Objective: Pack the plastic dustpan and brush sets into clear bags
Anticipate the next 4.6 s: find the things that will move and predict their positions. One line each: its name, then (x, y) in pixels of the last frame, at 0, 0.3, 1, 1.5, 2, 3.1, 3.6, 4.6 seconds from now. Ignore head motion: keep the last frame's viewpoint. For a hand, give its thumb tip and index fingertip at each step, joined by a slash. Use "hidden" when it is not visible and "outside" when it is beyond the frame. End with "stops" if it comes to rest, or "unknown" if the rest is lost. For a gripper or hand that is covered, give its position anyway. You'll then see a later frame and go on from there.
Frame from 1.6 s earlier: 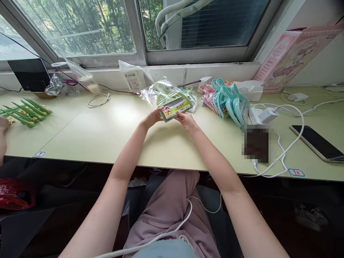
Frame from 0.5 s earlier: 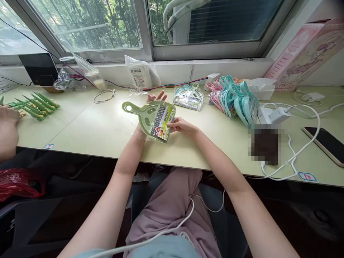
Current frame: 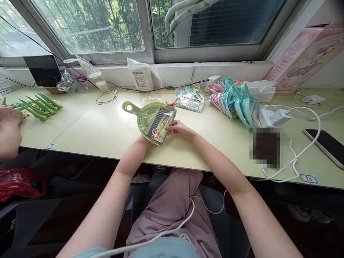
green plastic dustpan: (153, 121) (160, 112) (185, 101) (192, 98) (193, 95) (185, 100) (184, 99) (178, 98)
green hand brush with gray bristles: (153, 119) (159, 111) (185, 100) (191, 97) (193, 93) (185, 98) (184, 98) (178, 96)
colorful printed label card: (163, 127) (168, 120) (186, 108) (193, 105) (193, 102) (187, 107) (186, 107) (180, 106)
clear plastic bag: (153, 111) (165, 111) (184, 103) (191, 100) (193, 97) (185, 100) (184, 100) (177, 102)
right hand: (164, 128)/(163, 126) (167, 119)/(168, 118) (186, 112)/(188, 110) (192, 108)/(195, 107) (192, 107)/(195, 107) (186, 111)/(188, 109) stops

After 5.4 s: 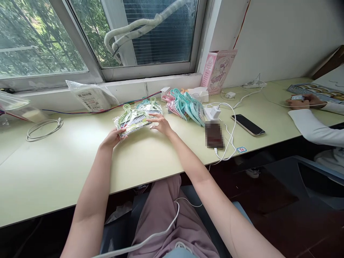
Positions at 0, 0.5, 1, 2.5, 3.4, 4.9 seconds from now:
green plastic dustpan: (134, 119) (134, 124) (138, 121) (141, 113) (138, 117) (140, 119)
green hand brush with gray bristles: (134, 118) (133, 123) (137, 119) (141, 112) (138, 115) (139, 117)
colorful printed label card: (137, 125) (136, 129) (142, 126) (142, 121) (141, 125) (143, 125)
clear plastic bag: (134, 120) (133, 125) (138, 121) (141, 114) (138, 117) (140, 119)
left hand: (126, 130)/(126, 127) (128, 132)/(127, 129) (133, 132)/(134, 130) (130, 122)/(133, 121) (137, 127)/(131, 126) (130, 121)/(132, 124)
right hand: (150, 127)/(145, 120) (146, 126)/(146, 125) (150, 120)/(149, 120) (152, 120)/(153, 119) (148, 124)/(151, 120) (151, 116)/(152, 115)

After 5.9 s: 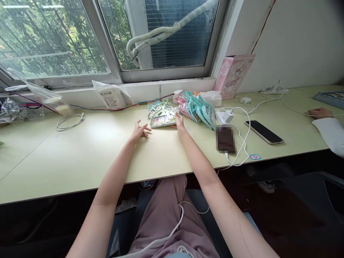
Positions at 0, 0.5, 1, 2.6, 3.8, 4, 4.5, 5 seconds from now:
green plastic dustpan: (161, 119) (164, 118) (164, 118) (152, 118) (152, 122) (151, 122) (141, 117) (146, 116)
green hand brush with gray bristles: (161, 117) (164, 116) (164, 116) (151, 116) (152, 120) (150, 120) (139, 115) (146, 114)
colorful printed label card: (161, 124) (164, 123) (164, 123) (152, 124) (150, 131) (149, 131) (144, 122) (150, 122)
clear plastic bag: (161, 119) (164, 118) (164, 118) (152, 118) (151, 124) (150, 124) (140, 120) (145, 116)
left hand: (147, 125)/(141, 121) (137, 127)/(138, 123) (142, 125)/(143, 123) (144, 121)/(146, 121) unknown

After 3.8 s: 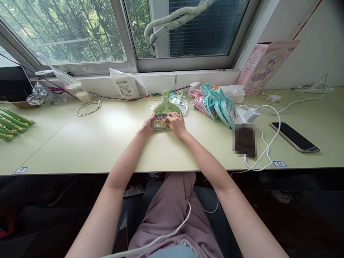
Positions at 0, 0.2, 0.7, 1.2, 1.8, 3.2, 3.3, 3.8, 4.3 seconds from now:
green plastic dustpan: (164, 113) (163, 113) (153, 106) (160, 106) (161, 115) (173, 111) (173, 112) (165, 114) (156, 117)
green hand brush with gray bristles: (165, 111) (163, 111) (152, 105) (159, 104) (160, 114) (171, 109) (171, 110) (164, 113) (156, 117)
colorful printed label card: (162, 123) (161, 122) (156, 113) (163, 113) (165, 120) (176, 116) (176, 117) (170, 120) (191, 122)
clear plastic bag: (164, 115) (163, 115) (153, 110) (158, 106) (155, 111) (120, 115) (112, 115) stops
right hand: (167, 121)/(165, 122) (167, 121)/(164, 124) (165, 122)/(159, 122) (167, 115)/(170, 117) (169, 117)/(171, 118) (180, 115)/(182, 114) (180, 116)/(182, 114) (174, 116)/(175, 116) (190, 118)/(192, 114)

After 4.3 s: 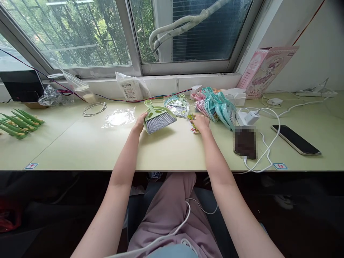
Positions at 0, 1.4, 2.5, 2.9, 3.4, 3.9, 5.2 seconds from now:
green plastic dustpan: (158, 118) (160, 121) (151, 129) (151, 129) (142, 113) (166, 125) (173, 127)
green hand brush with gray bristles: (158, 118) hidden (184, 128) (183, 128) (185, 120) (169, 124) (173, 127)
left hand: (148, 112)/(151, 113) (156, 112)/(155, 117) (123, 110)/(129, 113) (148, 120)/(145, 120) (136, 108)/(135, 108) (165, 115)/(166, 113) (171, 119)/(170, 118)

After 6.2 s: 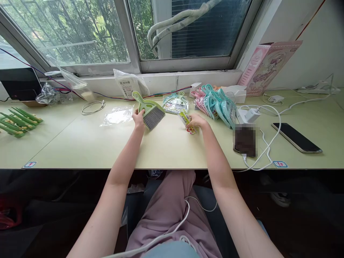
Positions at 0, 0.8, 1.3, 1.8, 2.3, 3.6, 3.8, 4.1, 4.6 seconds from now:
green plastic dustpan: (149, 113) (163, 113) (166, 112) (167, 111) (167, 111) (174, 107) (181, 104) (181, 108) (170, 118)
green hand brush with gray bristles: (150, 113) (163, 111) (166, 110) (166, 109) (166, 110) (173, 106) (180, 102) (179, 106) (169, 117)
colorful printed label card: (186, 120) (169, 114) (170, 116) (171, 116) (171, 117) (177, 112) (184, 107) (184, 111) (175, 119)
clear plastic bag: (117, 115) (117, 115) (117, 115) (117, 115) (117, 115) (141, 102) (145, 108) (142, 115) (138, 114)
left hand: (145, 109)/(143, 108) (158, 110)/(158, 110) (166, 114)/(156, 107) (166, 117)/(155, 105) (166, 117)/(157, 107) (134, 109)/(140, 107) (144, 114)/(149, 112) (133, 117)/(135, 117) (145, 118)/(147, 118)

